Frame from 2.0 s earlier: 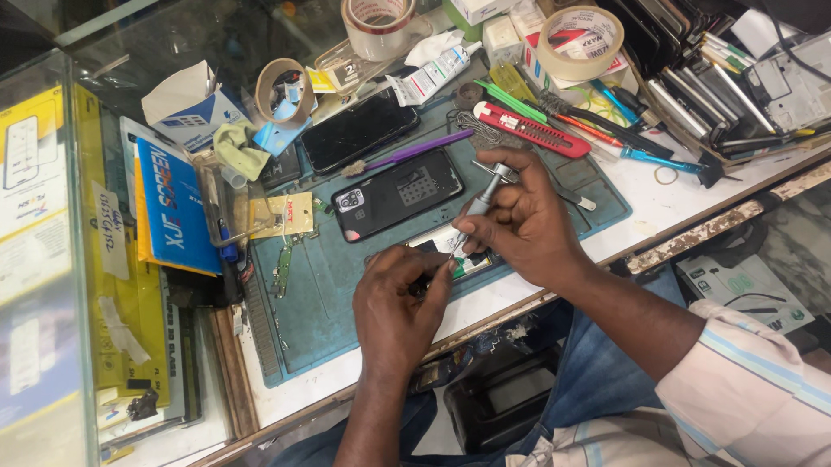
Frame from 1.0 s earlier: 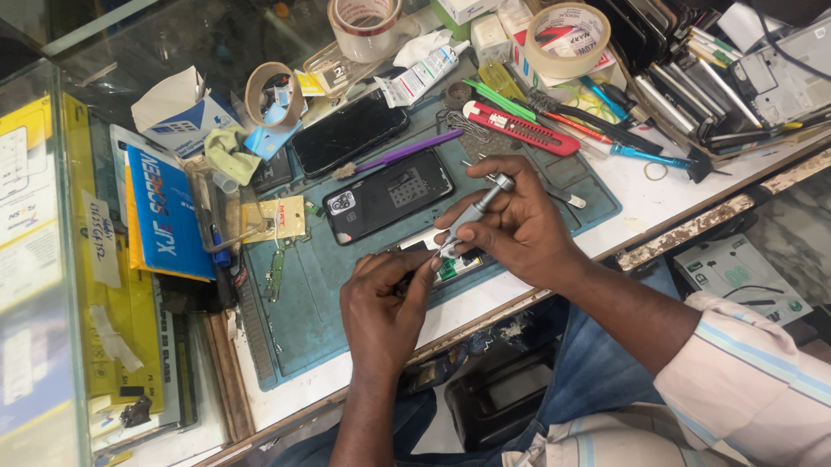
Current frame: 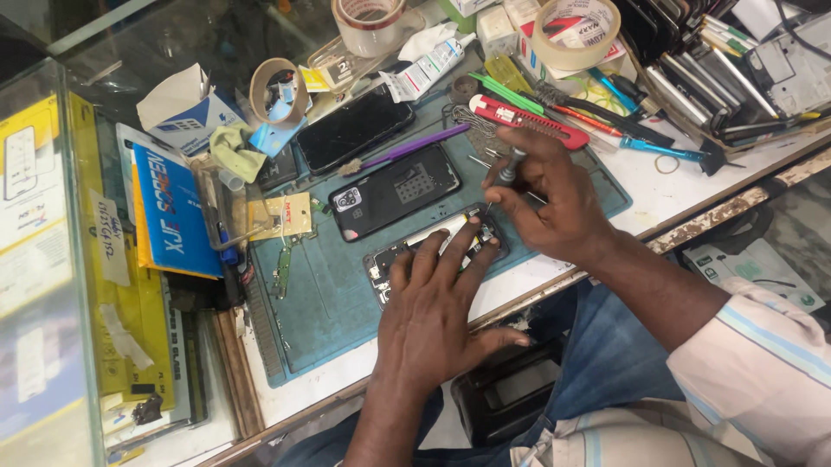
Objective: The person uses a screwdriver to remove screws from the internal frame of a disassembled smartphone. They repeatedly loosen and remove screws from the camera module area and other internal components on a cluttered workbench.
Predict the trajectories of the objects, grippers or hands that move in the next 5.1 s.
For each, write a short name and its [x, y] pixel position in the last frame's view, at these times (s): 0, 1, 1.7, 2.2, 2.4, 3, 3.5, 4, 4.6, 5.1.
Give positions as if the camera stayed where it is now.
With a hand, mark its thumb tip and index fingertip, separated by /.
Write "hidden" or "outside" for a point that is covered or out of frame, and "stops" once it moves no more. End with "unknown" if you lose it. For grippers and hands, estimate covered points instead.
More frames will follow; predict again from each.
gray precision screwdriver: [503, 176] [495, 176] [490, 184] [486, 176] [481, 176] [483, 169] [478, 177] [459, 150] [455, 152] [488, 174]
left hand: [530, 348]/[488, 244] [512, 331]/[491, 242] [518, 324]/[494, 241] [512, 324]/[488, 242] [510, 323]/[487, 242] [511, 321]/[488, 241] [510, 322]/[486, 242] [514, 319]/[488, 239] [513, 318]/[483, 238] [464, 266]/[441, 240]
right hand: [492, 195]/[503, 131] [484, 192]/[492, 135] [469, 205]/[457, 151] [471, 192]/[462, 143] [473, 195]/[456, 143] [473, 192]/[465, 136] [464, 199]/[457, 138] [449, 170]/[456, 106] [444, 169]/[448, 119] [467, 192]/[478, 127]

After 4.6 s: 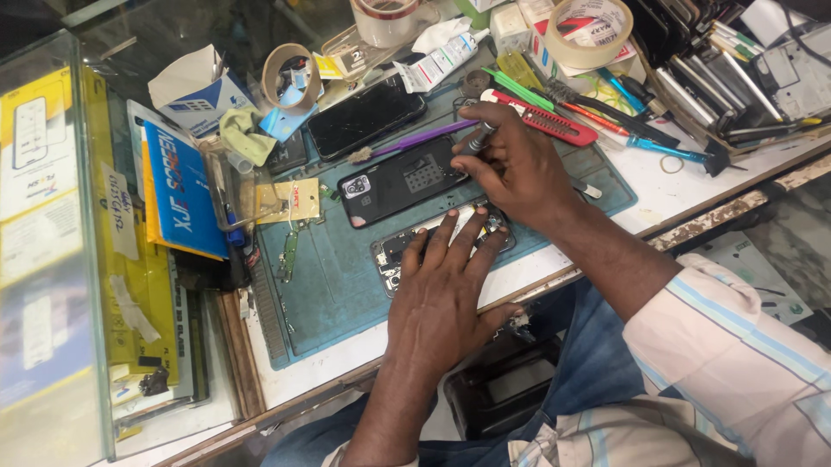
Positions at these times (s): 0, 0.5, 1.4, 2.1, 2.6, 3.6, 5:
gray precision screwdriver: [474, 145] [505, 169] [487, 189] [488, 191] stops
left hand: [522, 313]/[497, 233] [477, 258]/[455, 232] [463, 251]/[458, 242] stops
right hand: [461, 162]/[469, 112] [483, 186]/[498, 122] [477, 204]/[482, 142] [477, 208]/[482, 145] [479, 211]/[481, 145] stops

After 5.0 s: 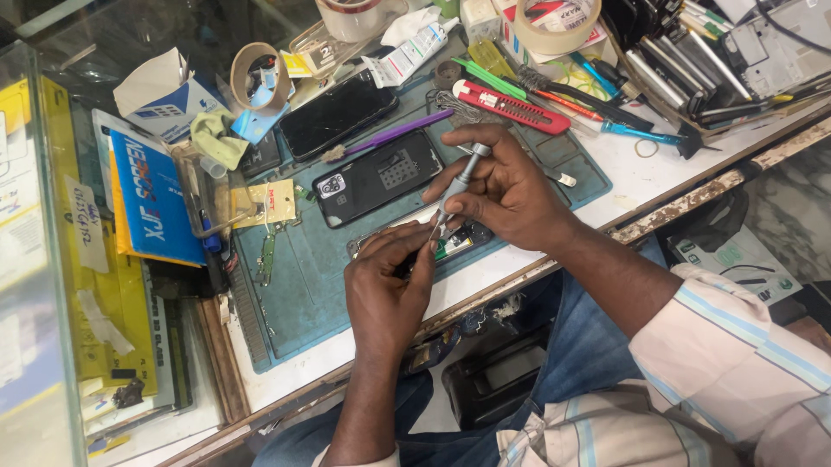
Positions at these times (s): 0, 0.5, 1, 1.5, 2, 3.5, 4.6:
gray precision screwdriver: [458, 185] [457, 187] [458, 190] [454, 189] [478, 178] [459, 220] [470, 219]
left hand: [430, 247]/[431, 233] [429, 246]/[431, 232] [428, 249]/[432, 236] [430, 246]/[427, 224] [443, 257]/[428, 222] [473, 281]/[455, 237] [476, 280]/[458, 238]
right hand: [451, 203]/[446, 137] [449, 205]/[442, 141] [448, 210]/[444, 147] [445, 209]/[443, 148] [466, 193]/[471, 131] [463, 245]/[429, 197] [470, 241]/[449, 198]

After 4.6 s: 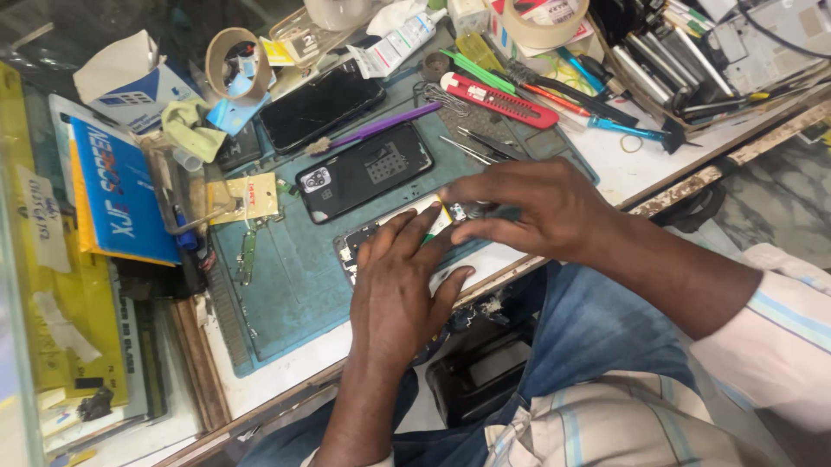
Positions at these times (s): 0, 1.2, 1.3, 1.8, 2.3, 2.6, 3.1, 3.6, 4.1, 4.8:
gray precision screwdriver: [465, 213] [481, 128] [460, 127] [434, 130] [434, 129] [435, 129] [449, 140] [438, 176] [441, 176] [446, 172]
left hand: [469, 274]/[450, 233] [465, 275]/[451, 229] [465, 274]/[451, 229] [464, 274]/[450, 229] [463, 275]/[449, 229] [465, 275]/[450, 228] [417, 235]/[374, 189] [403, 232]/[392, 207] [398, 232]/[395, 220] [402, 230]/[399, 224]
right hand: [464, 235]/[445, 191] [468, 150]/[481, 69] [449, 143]/[461, 67] [422, 148]/[426, 80] [423, 147]/[428, 80] [422, 147]/[427, 82] [435, 152]/[461, 80] [425, 192]/[444, 118] [429, 191]/[447, 119] [433, 187]/[452, 115]

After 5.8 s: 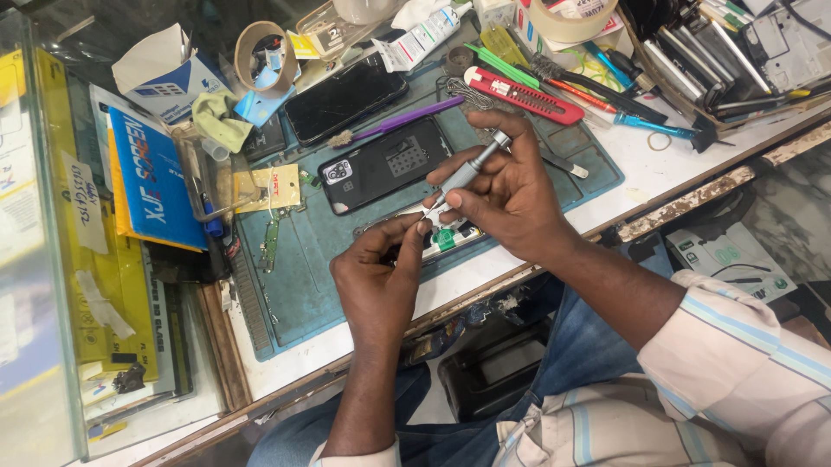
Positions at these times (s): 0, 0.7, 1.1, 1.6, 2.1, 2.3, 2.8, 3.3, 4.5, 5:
gray precision screwdriver: [465, 174] [499, 155] [499, 156] [502, 148] [495, 154] [493, 155] [473, 156] [457, 158] [453, 164] [458, 159]
left hand: [421, 227]/[418, 221] [445, 243]/[443, 237] [458, 249]/[452, 244] [460, 250]/[451, 246] [464, 252]/[458, 252] [480, 267]/[474, 266] [466, 256]/[459, 251] [463, 254]/[455, 251] [446, 248]/[445, 239] [437, 244]/[437, 232]
right hand: [453, 196]/[472, 115] [483, 175]/[502, 99] [483, 181]/[500, 107] [487, 168]/[511, 96] [488, 171]/[498, 113] [484, 173]/[493, 116] [465, 180]/[460, 122] [438, 181]/[425, 127] [446, 178]/[425, 125] [454, 178]/[436, 119]

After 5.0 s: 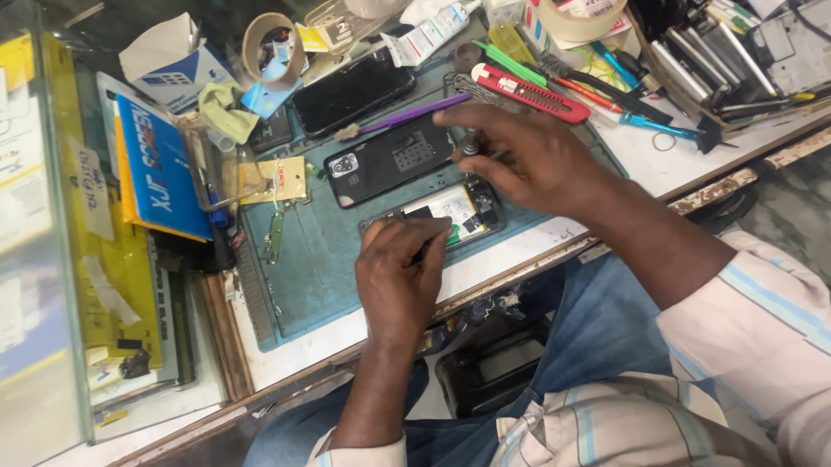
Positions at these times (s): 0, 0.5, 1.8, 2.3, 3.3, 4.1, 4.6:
gray precision screwdriver: [467, 150] [471, 151] [470, 167] [467, 171] [466, 175] [537, 144] [524, 164]
left hand: [444, 236]/[444, 224] [440, 230]/[438, 220] [418, 221]/[420, 210] [420, 223]/[420, 213] [426, 225]/[418, 201] [339, 256]/[343, 237] [344, 271]/[359, 255]
right hand: [462, 170]/[447, 110] [464, 172]/[453, 108] [457, 189]/[478, 108] [454, 191]/[473, 114] [458, 195]/[476, 126] [518, 164]/[544, 90] [505, 186]/[520, 120]

